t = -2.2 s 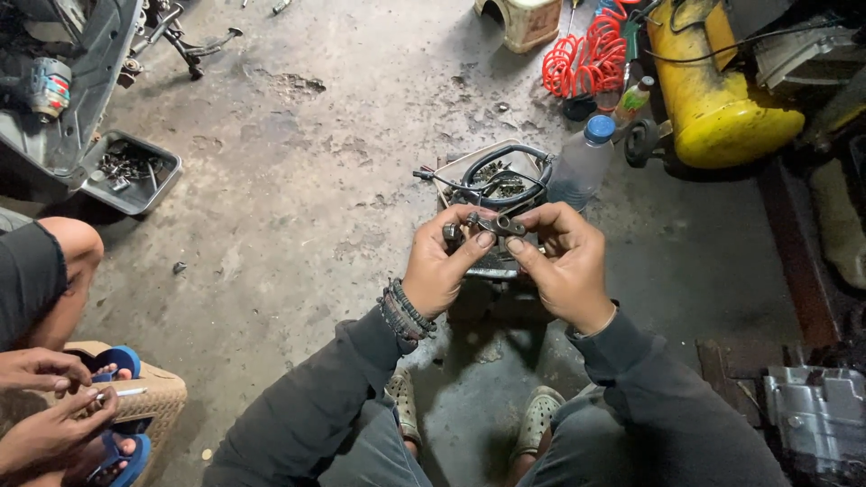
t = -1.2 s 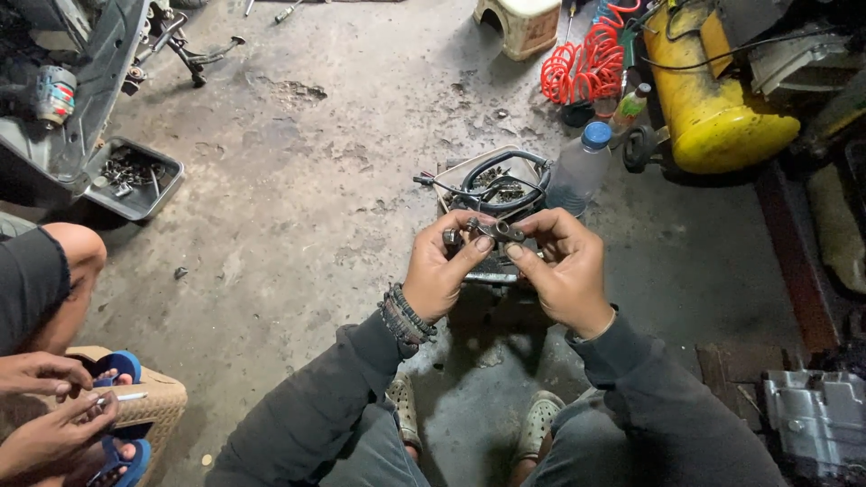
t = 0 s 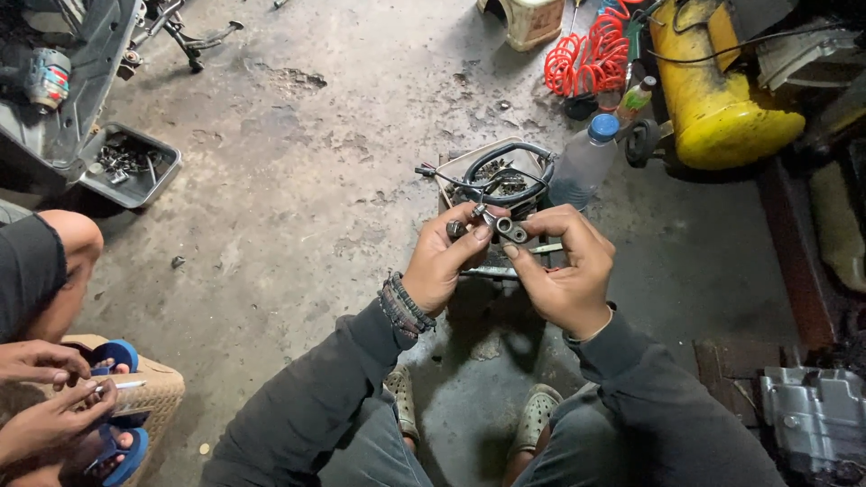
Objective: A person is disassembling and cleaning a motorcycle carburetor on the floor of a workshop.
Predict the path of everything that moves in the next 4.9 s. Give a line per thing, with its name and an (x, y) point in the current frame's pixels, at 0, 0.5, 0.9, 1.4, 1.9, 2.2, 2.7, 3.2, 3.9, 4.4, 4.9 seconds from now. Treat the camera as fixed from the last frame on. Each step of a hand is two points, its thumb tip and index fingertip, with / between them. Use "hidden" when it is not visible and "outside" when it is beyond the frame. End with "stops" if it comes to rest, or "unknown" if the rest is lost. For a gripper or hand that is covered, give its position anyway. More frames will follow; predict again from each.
metal rocker arm: (502, 225) (504, 225) (503, 225) (502, 224) (497, 224) (498, 226) (495, 226) (496, 226) (525, 214) (502, 251) (498, 259)
metal rocker arm: (456, 230) (456, 232) (457, 231) (457, 234) (455, 234) (455, 237) (454, 235) (460, 231) (483, 215) (484, 249) (486, 262)
left hand: (493, 222)/(509, 205) (497, 225)/(509, 206) (497, 225)/(507, 206) (500, 228)/(508, 207) (496, 231)/(497, 211) (497, 231)/(500, 219) (495, 231)/(494, 222) (498, 232)/(497, 223) (472, 231)/(491, 200) (481, 261)/(502, 202) (482, 275)/(504, 217)
right hand: (507, 239)/(527, 227) (509, 240)/(529, 233) (508, 239)/(528, 231) (516, 237)/(531, 230) (513, 239)/(523, 227) (512, 243)/(517, 227) (513, 241)/(521, 228) (504, 236)/(507, 233) (543, 217)/(544, 205) (494, 262)/(490, 243) (496, 271)/(492, 258)

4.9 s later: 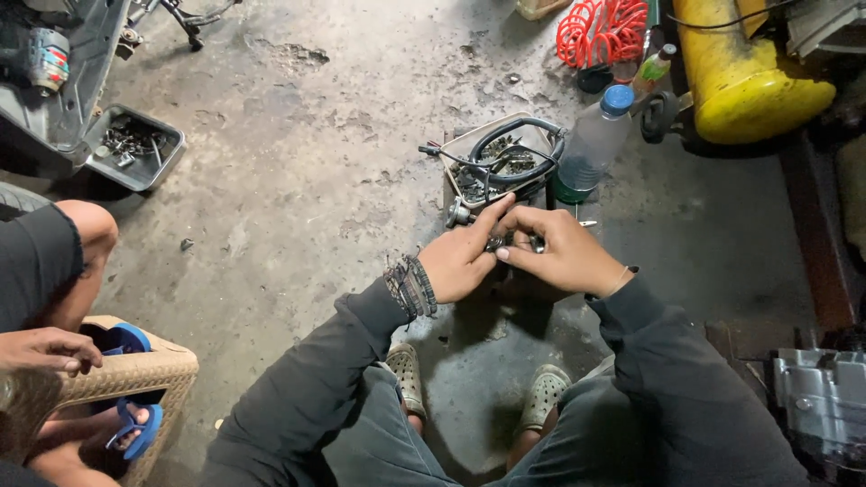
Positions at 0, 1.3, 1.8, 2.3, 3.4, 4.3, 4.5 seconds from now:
metal rocker arm: (505, 242) (510, 224) stops
left hand: (489, 258)/(511, 198) (496, 229)/(502, 230) (492, 220)/(499, 230) (498, 229)/(498, 224) stops
right hand: (502, 254)/(499, 241) (511, 231)/(511, 220) (518, 226)/(510, 220) (514, 238)/(512, 225) stops

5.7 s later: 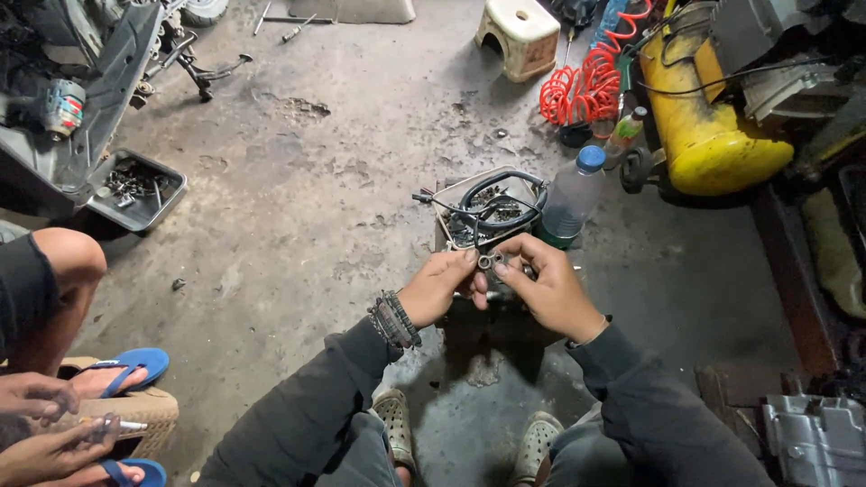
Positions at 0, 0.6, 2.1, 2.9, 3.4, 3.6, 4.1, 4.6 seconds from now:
left hand: (476, 250)/(486, 284) (477, 250)/(477, 284) (486, 261)/(500, 291) (491, 270)/(501, 299) (491, 270)/(501, 298) (488, 267)/(482, 283) (487, 271)/(477, 265) (489, 272)/(482, 261)
right hand: (499, 264)/(493, 247) (498, 274)/(501, 254) (522, 253)/(514, 248) (519, 256)/(516, 249) (516, 255)/(511, 252) (518, 253)/(510, 260) (510, 264)/(508, 254) (511, 274)/(510, 254)

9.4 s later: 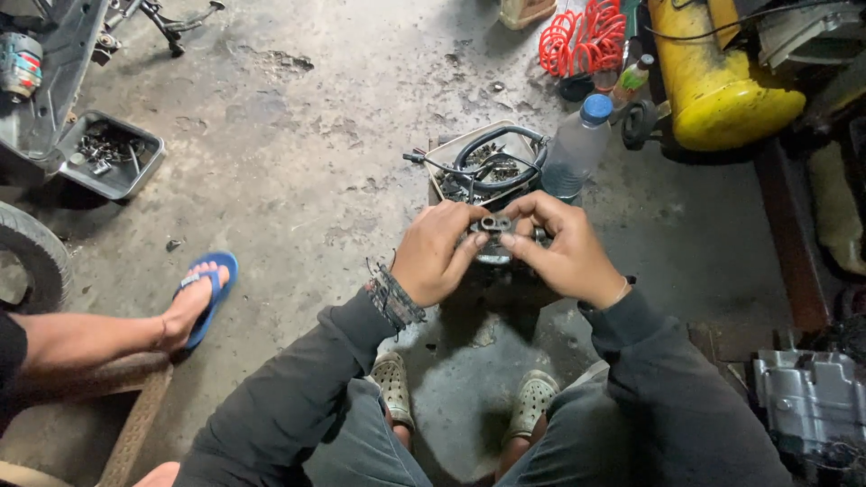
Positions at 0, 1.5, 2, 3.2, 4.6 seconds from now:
metal rocker arm: (495, 223) (526, 228) (516, 218) (507, 229) (507, 229)
metal rocker arm: hidden (434, 205) (441, 210) (456, 227) (466, 242)
small cleaning brush with pale handle: hidden hidden hidden (498, 217) (493, 239)
left hand: (484, 235)/(489, 214) (431, 207)/(447, 200) (438, 211)/(455, 205) (431, 183)/(485, 217) (465, 214)/(492, 225)
right hand: (507, 237)/(506, 215) (537, 238)/(532, 220) (522, 233)/(519, 203) (519, 216)/(516, 219) (490, 238)/(505, 231)

